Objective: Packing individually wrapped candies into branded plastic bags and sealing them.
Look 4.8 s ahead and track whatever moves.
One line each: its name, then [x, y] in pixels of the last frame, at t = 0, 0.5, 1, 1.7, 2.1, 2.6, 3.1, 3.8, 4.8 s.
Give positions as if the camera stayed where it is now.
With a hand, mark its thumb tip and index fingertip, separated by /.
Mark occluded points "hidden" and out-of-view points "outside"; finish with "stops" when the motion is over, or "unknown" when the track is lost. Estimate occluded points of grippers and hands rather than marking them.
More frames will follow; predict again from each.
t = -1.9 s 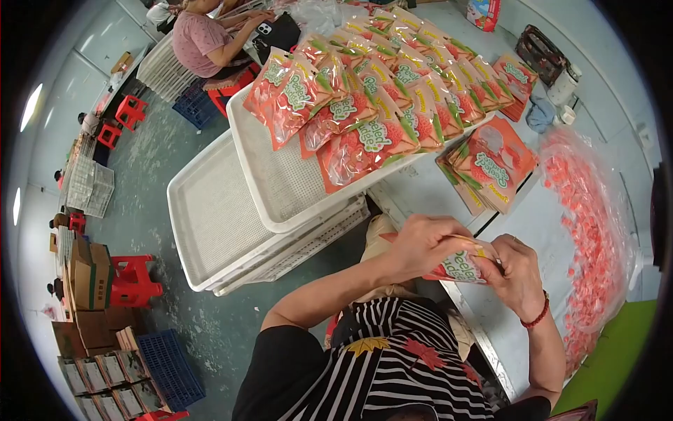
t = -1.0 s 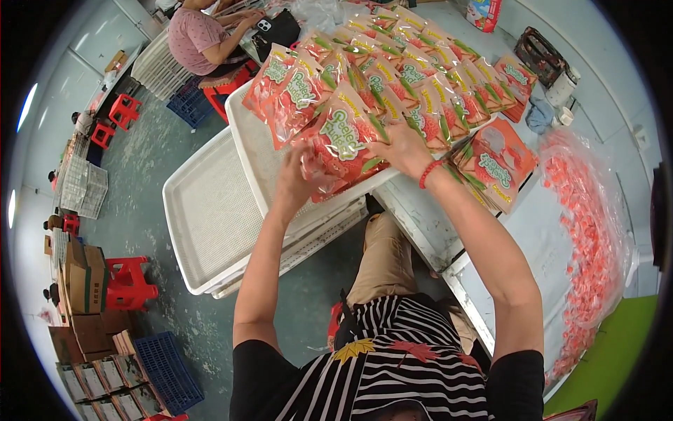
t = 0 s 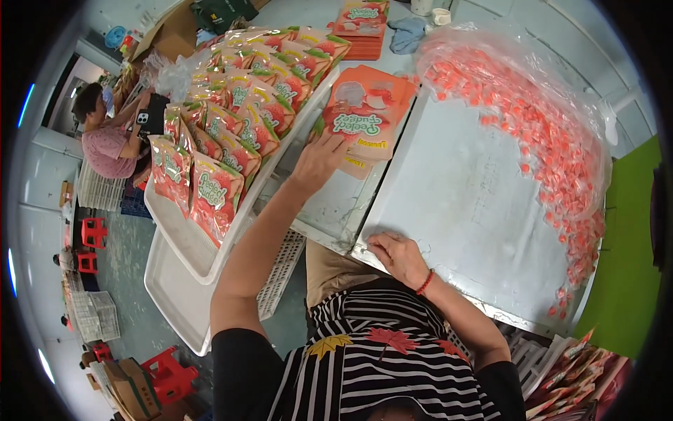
orange Peeled Fudge candy pouch: [364, 114] [368, 116] [385, 130] [418, 166] [433, 189] [421, 207] [411, 201] [354, 225] [347, 223]
bunch of wrapped red candies: hidden hidden hidden hidden hidden hidden [549, 182] [491, 191] [450, 196]
left hand: [340, 155]/[348, 142] [354, 151]/[347, 145] [388, 172]/[374, 170] [431, 215]/[448, 196] [442, 259]/[465, 234] [448, 252]/[466, 204] [416, 226]/[417, 170] [372, 232]/[350, 181] [364, 230]/[344, 180]
right hand: [373, 248]/[371, 242] [380, 215]/[381, 200] [412, 176]/[409, 165] [429, 207]/[426, 213] [454, 202]/[438, 190] [439, 215]/[424, 202] [526, 170]/[542, 162] [507, 189]/[506, 178] [507, 200]/[517, 185]

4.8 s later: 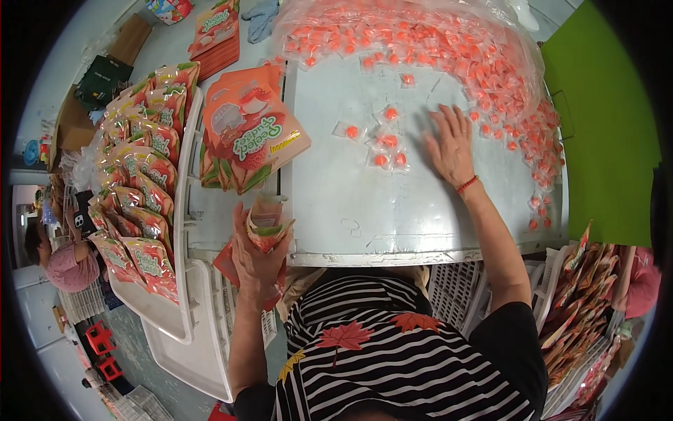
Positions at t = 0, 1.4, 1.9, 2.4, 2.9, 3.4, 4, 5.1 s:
orange Peeled Fudge candy pouch: [260, 242] [252, 239] [255, 234] [251, 236] [252, 236] [252, 236] [256, 227] [249, 231]
left hand: [287, 235]/[241, 201] [276, 235]/[227, 205] [279, 231]/[232, 200] [272, 233]/[225, 204] [275, 231]/[229, 200] [272, 233]/[226, 203] [279, 227]/[232, 194] [271, 233]/[223, 205]
right hand: [429, 133]/[433, 113] [511, 142]/[502, 134] [424, 127]/[432, 104] [380, 132]/[380, 113] [440, 111]/[446, 97] [440, 91]/[438, 80] [420, 86]/[414, 74] [404, 127]/[402, 111]

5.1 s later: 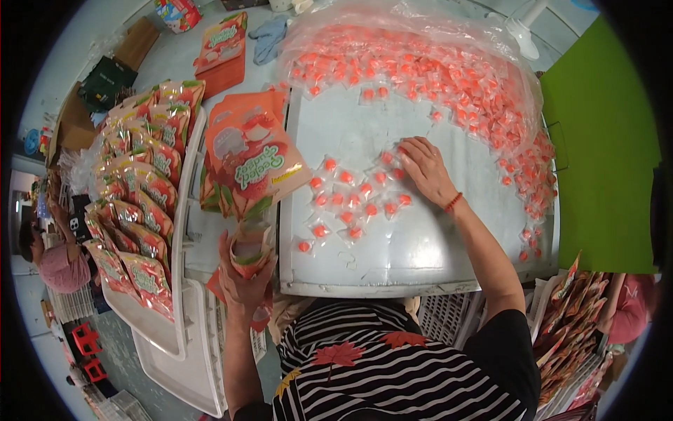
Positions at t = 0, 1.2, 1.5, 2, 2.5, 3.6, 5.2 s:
orange Peeled Fudge candy pouch: [248, 258] [271, 233] [278, 232] [280, 225] [240, 242] [256, 245] [231, 242]
bunch of wrapped red candies: [342, 202] [329, 212] [333, 214] [319, 209] hidden hidden hidden
left hand: [269, 261]/[223, 230] [316, 234]/[279, 191] [329, 238]/[303, 192] [325, 228]/[284, 185] [273, 232]/[204, 208] [293, 241]/[235, 211] [272, 233]/[191, 214]
right hand: [404, 162]/[403, 145] [351, 193]/[352, 182] [338, 219]/[341, 211] [333, 167]/[321, 185] [383, 144]/[384, 136] [313, 178]/[316, 173] [350, 217]/[356, 188]

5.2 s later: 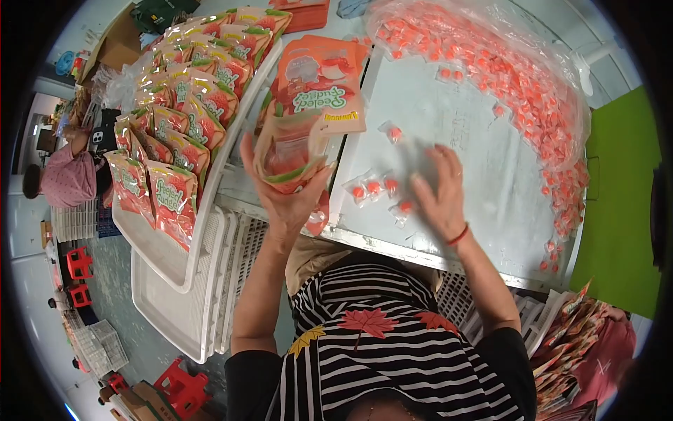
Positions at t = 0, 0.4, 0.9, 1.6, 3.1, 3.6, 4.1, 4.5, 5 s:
orange Peeled Fudge candy pouch: [291, 166] [297, 177] [337, 161] [342, 156] [342, 188] [352, 189] [355, 196] [353, 199] [337, 215]
left hand: [335, 168]/[255, 127] [330, 183]/[256, 148] [373, 179]/[317, 121] [388, 163]/[343, 117] [344, 156]/[351, 151] [331, 164]/[335, 140] [342, 170]/[346, 159] [341, 176]/[347, 166] [331, 189]/[333, 181]
right hand: [414, 173]/[424, 148] [349, 190]/[354, 166] [383, 136]/[386, 127] [377, 133]/[378, 126] [395, 225]/[393, 206] [387, 173]/[393, 148] [382, 186]/[396, 163] [373, 188]/[386, 176] [351, 201]/[365, 186]

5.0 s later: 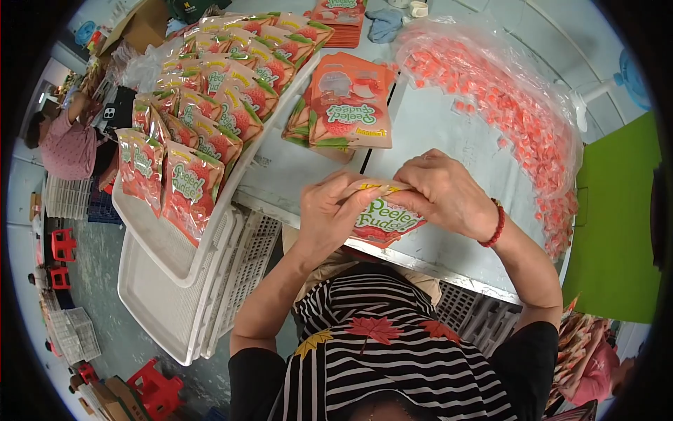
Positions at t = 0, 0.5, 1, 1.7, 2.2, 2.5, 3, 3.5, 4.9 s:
orange Peeled Fudge candy pouch: [381, 213] [336, 201] [275, 170] [166, 168] [156, 169] [161, 179] stops
orange Peeled Fudge candy pouch: [350, 105] [350, 105] [350, 105] [350, 105] [350, 105] [350, 105] [354, 101] [359, 95] [368, 106]
left hand: [372, 191]/[373, 184] [313, 172]/[320, 164] [345, 208]/[262, 158] [198, 180]/[166, 182] [170, 182]/[144, 190] [322, 156]/[324, 137] [342, 141]/[347, 131] [363, 140]/[354, 131] [386, 136]/[388, 123]
right hand: [392, 202]/[402, 191] [388, 200]/[398, 192] [286, 206]/[276, 186] [316, 193]/[306, 194] [365, 234]/[363, 229] [377, 222]/[372, 220] [376, 223]/[370, 220] [380, 147]/[377, 149] [390, 137]/[391, 155]

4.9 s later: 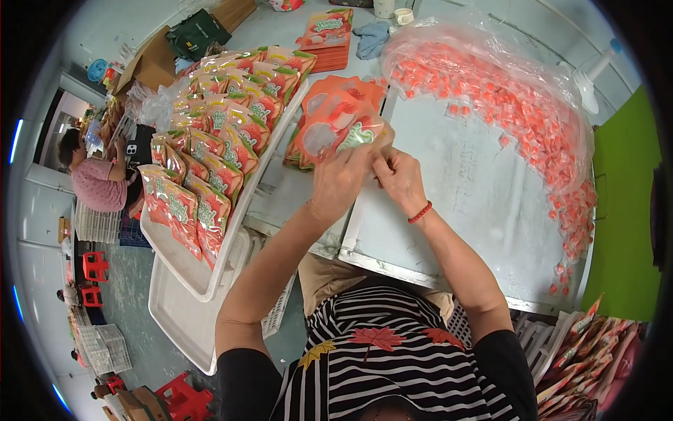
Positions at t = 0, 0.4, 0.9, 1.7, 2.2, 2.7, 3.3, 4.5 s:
orange Peeled Fudge candy pouch: [347, 128] [356, 136] [390, 159] [387, 203] [383, 199] [364, 224] [342, 226] [334, 226]
left hand: [366, 156]/[365, 143] [379, 164]/[385, 141] [420, 202]/[435, 173] [414, 237]/[423, 190] [407, 228]/[396, 170] [381, 254]/[367, 197] [363, 251]/[340, 198] [356, 249]/[320, 201]
right hand: [376, 155]/[381, 172] [384, 169]/[392, 167] [420, 169]/[403, 165] [404, 215]/[390, 200] [472, 128]/[469, 126] [492, 102]/[510, 96] [501, 158]/[506, 140] [400, 171]/[407, 151]

